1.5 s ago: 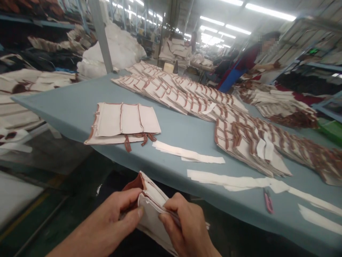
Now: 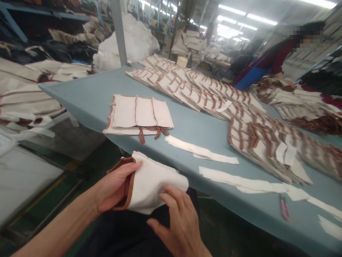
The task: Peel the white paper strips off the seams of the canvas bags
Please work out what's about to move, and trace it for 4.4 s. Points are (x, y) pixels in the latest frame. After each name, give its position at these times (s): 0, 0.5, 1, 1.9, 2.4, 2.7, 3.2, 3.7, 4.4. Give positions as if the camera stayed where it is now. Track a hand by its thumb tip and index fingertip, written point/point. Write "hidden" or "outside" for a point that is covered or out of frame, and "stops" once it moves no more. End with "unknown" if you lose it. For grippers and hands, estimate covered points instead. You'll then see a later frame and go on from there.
cream canvas bag with brown trim: (149, 186) (153, 200) (158, 199) (164, 220) (158, 201) (169, 206) (166, 206) (165, 210) (165, 206)
left hand: (145, 164)/(151, 164) (163, 190)/(158, 203) (170, 231)/(186, 233) unknown
right hand: (148, 214)/(158, 198) (166, 205)/(170, 175) (180, 219)/(174, 220) (184, 252)/(179, 251) (183, 218)/(181, 224) (190, 226)/(190, 239) (160, 216)/(170, 221) (159, 214)/(169, 221) (167, 202)/(166, 211)

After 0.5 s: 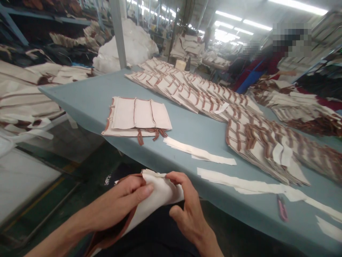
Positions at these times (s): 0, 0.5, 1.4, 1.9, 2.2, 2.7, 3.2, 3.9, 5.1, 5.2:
cream canvas bag with brown trim: (150, 200) (156, 200) (161, 220) (155, 202) (167, 207) (163, 206) (162, 211) (162, 206) (158, 208) (157, 208)
left hand: (160, 191)/(155, 203) (167, 232)/(183, 233) unknown
right hand: (163, 205)/(167, 176) (177, 220)/(171, 220) (180, 252)/(176, 251) (180, 219)/(178, 224) (187, 227)/(187, 240) (157, 216)/(167, 222) (156, 215)/(166, 222) (164, 202)/(163, 211) (161, 211)/(159, 217) (161, 209)/(160, 215)

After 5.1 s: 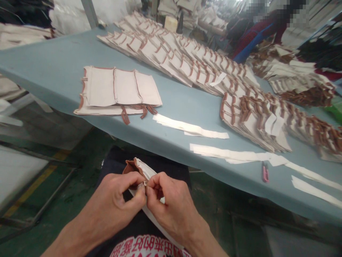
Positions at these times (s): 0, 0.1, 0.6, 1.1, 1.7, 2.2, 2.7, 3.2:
cream canvas bag with brown trim: (147, 187) (145, 187) (149, 188) (147, 188) (137, 189) (139, 189) (139, 185) (141, 176)
left hand: (141, 186)/(145, 198) (142, 186)/(144, 199) (146, 189)/(150, 201) (152, 203)/(161, 212) (146, 198)/(145, 213) (143, 198)/(142, 213) (138, 180)/(134, 200) (144, 180)/(143, 190)
right hand: (149, 189)/(148, 195) (149, 187)/(149, 193) (152, 188)/(153, 194) (160, 200)/(161, 204) (150, 203)/(148, 203) (144, 211)/(148, 215) (143, 206)/(149, 207) (146, 188)/(147, 189)

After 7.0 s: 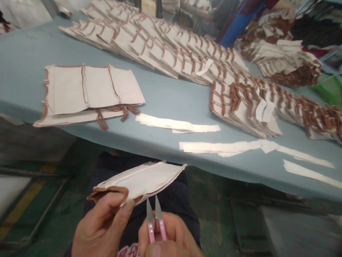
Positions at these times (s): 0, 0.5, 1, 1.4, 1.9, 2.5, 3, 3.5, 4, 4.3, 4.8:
cream canvas bag with brown trim: (140, 181) (138, 186) (136, 191) (137, 198) (134, 205) (131, 214) (134, 217) (133, 220) (132, 222) (131, 224) (129, 228)
pink thread snips: hidden hidden (148, 229) (161, 250) (194, 247) (157, 238) (155, 239) (156, 242) (152, 246) (152, 248) outside

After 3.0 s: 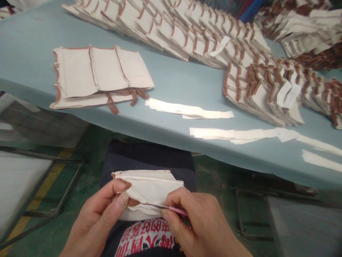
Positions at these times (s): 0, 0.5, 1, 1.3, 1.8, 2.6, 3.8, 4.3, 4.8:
cream canvas bag with brown trim: (149, 192) (148, 195) (147, 196) (146, 197) (145, 201) (144, 195) hidden hidden (151, 184)
pink thread snips: (172, 209) (173, 211) (170, 213) (169, 215) (165, 221) (173, 216) (285, 150) (284, 147) (284, 151)
left hand: (125, 192)/(130, 201) (124, 196)/(128, 204) (125, 195)/(126, 205) (125, 197)/(128, 206) (126, 201)/(129, 209) (142, 206)/(137, 216) unknown
right hand: (165, 207)/(165, 215) (164, 209)/(165, 220) (163, 206)/(163, 218) (164, 211)/(163, 222) (157, 212)/(157, 226) (165, 209)/(162, 214) (279, 146)/(274, 146) (276, 145)/(277, 140) (157, 194)/(153, 193)

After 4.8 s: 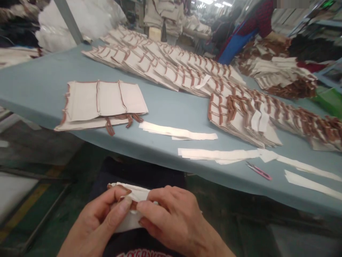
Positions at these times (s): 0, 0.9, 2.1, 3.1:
cream canvas bag with brown trim: (134, 203) (126, 212) (85, 219) (91, 224)
left hand: (132, 196)/(130, 206) (128, 195)/(130, 204) (87, 203)/(90, 213) (83, 199)/(69, 216)
right hand: (138, 213)/(134, 212) (118, 248)/(145, 238) (90, 199)/(87, 213) (102, 189)/(108, 202)

